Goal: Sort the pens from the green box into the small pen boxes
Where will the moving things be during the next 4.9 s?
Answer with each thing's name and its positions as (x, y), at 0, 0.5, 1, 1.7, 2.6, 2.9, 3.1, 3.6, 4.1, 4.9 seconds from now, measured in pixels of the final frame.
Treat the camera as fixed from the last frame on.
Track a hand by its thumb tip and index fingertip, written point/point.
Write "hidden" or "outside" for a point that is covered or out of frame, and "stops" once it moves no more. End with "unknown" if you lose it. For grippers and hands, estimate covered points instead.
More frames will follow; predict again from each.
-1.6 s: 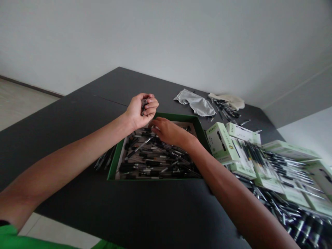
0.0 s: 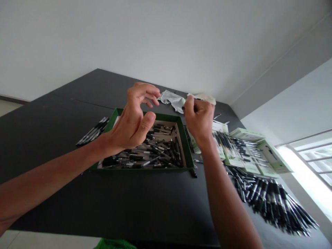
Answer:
left hand: (156, 115)/(160, 98) (162, 124)/(164, 107) (161, 121)/(166, 102) (161, 117)/(164, 101) (138, 103)/(139, 96) (139, 104)/(140, 96) (140, 104)/(141, 97) (141, 107)/(143, 100) (142, 109)/(145, 103) (129, 108)/(133, 111)
right hand: (183, 98)/(179, 114) (187, 120)/(190, 123) (186, 119)/(191, 121) (187, 116)/(190, 120) (125, 137)/(127, 135) unknown

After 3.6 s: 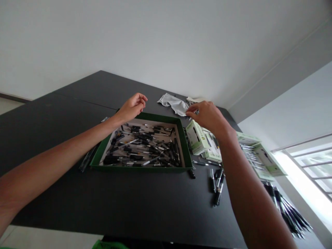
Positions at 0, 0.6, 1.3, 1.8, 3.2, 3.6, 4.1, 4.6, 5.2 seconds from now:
clear pen barrel with black grip: hidden hidden hidden hidden hidden hidden (213, 193) (191, 187) (195, 200)
left hand: (143, 108)/(146, 102) (144, 110)/(147, 104) (132, 108)/(135, 111) (98, 144)/(100, 144) (199, 220)/(200, 229) (203, 213)/(195, 229) (216, 202)/(219, 188) (199, 185)/(198, 180) (204, 199)/(208, 201)
right hand: (186, 114)/(184, 114) (199, 114)/(195, 117) (196, 155)/(191, 155) (212, 155)/(207, 155) (234, 151)/(230, 152) (254, 167)/(248, 163) (215, 207)/(207, 202) (235, 151)/(232, 151) (235, 150)/(233, 150)

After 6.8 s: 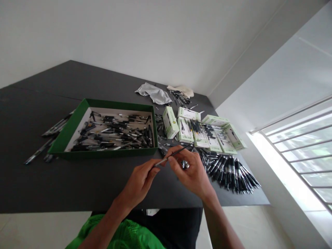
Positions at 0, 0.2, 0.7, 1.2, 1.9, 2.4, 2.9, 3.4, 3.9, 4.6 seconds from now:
clear pen barrel with black grip: (154, 167) (155, 168) (143, 173) (141, 169) (145, 171) (152, 170) (151, 171) (153, 171) (154, 172) (156, 173)
small silver pen tip: hidden hidden hidden hidden (198, 140) (165, 165) (170, 164) (164, 168) hidden hidden
left hand: (160, 167)/(166, 164) (161, 169)/(165, 168) (148, 169)/(150, 182) (150, 168)/(152, 171) (154, 168)/(157, 171) (158, 169)/(163, 163) (158, 169)/(163, 163) (159, 170)/(162, 164) (159, 172)/(163, 165) (160, 173)/(163, 173)
right hand: (168, 158)/(166, 160) (165, 163)/(161, 162) (168, 141)/(164, 142) (168, 138)/(165, 141) (199, 140)/(196, 139) (166, 166)/(163, 164) (170, 165)/(167, 164) (165, 169)/(162, 167) (161, 168)/(161, 172) (162, 168)/(166, 181)

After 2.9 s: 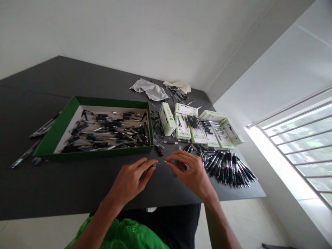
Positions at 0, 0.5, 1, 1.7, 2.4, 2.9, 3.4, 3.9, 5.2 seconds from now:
clear pen barrel with black grip: (147, 169) (149, 170) (150, 171) (152, 172) (123, 147) (124, 155) (124, 163) (124, 171) (130, 173)
small silver pen tip: (165, 162) (160, 166) hidden hidden (133, 147) (135, 157) (137, 167) (138, 177) (142, 178)
left hand: (154, 167)/(159, 161) (155, 169)/(159, 162) (156, 170)/(160, 163) (156, 171)/(160, 171) (137, 156)/(140, 144) unknown
right hand: (166, 163)/(163, 162) (161, 167)/(157, 166) (157, 166)/(158, 170) (158, 166)/(163, 179) (157, 163)/(157, 175) (156, 160)/(157, 173) (156, 161)/(157, 174) (162, 162)/(163, 173) (176, 124)/(174, 125)

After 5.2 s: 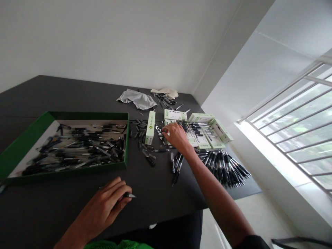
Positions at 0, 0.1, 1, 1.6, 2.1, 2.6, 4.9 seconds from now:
clear pen barrel with black grip: (118, 192) (118, 193) (116, 190) (116, 189) (114, 186) (116, 186) outside
small silver pen tip: (133, 196) (132, 194) (129, 183) (130, 182) (128, 179) hidden hidden
clear pen cap with black clip: hidden hidden hidden hidden (152, 159) (140, 175) outside
left hand: (131, 199)/(131, 195) (128, 199)/(131, 191) (120, 190)/(129, 179) (121, 192)/(128, 183) (119, 188)/(125, 180) (122, 188)/(127, 180) outside
right hand: (165, 132)/(164, 132) (161, 131)/(161, 132) (163, 130)/(162, 129) (152, 157)/(150, 155) (144, 165)/(142, 163) (129, 183)/(127, 180) (145, 162)/(147, 158)

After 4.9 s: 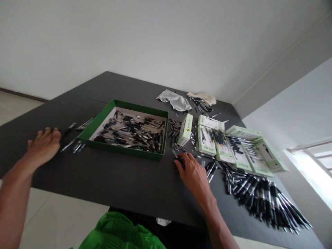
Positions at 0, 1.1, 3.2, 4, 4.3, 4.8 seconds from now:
small light-green pen box: (185, 129) (185, 129) (63, 120) (79, 114) stops
left hand: (59, 130)/(59, 129) (83, 142)/(82, 135) (69, 115)/(54, 114) (88, 106)/(74, 103) unknown
right hand: (177, 160)/(178, 157) (178, 160)/(178, 157) (128, 178)/(118, 164) (141, 178)/(131, 169) (155, 182)/(143, 179) (219, 118)/(214, 112)

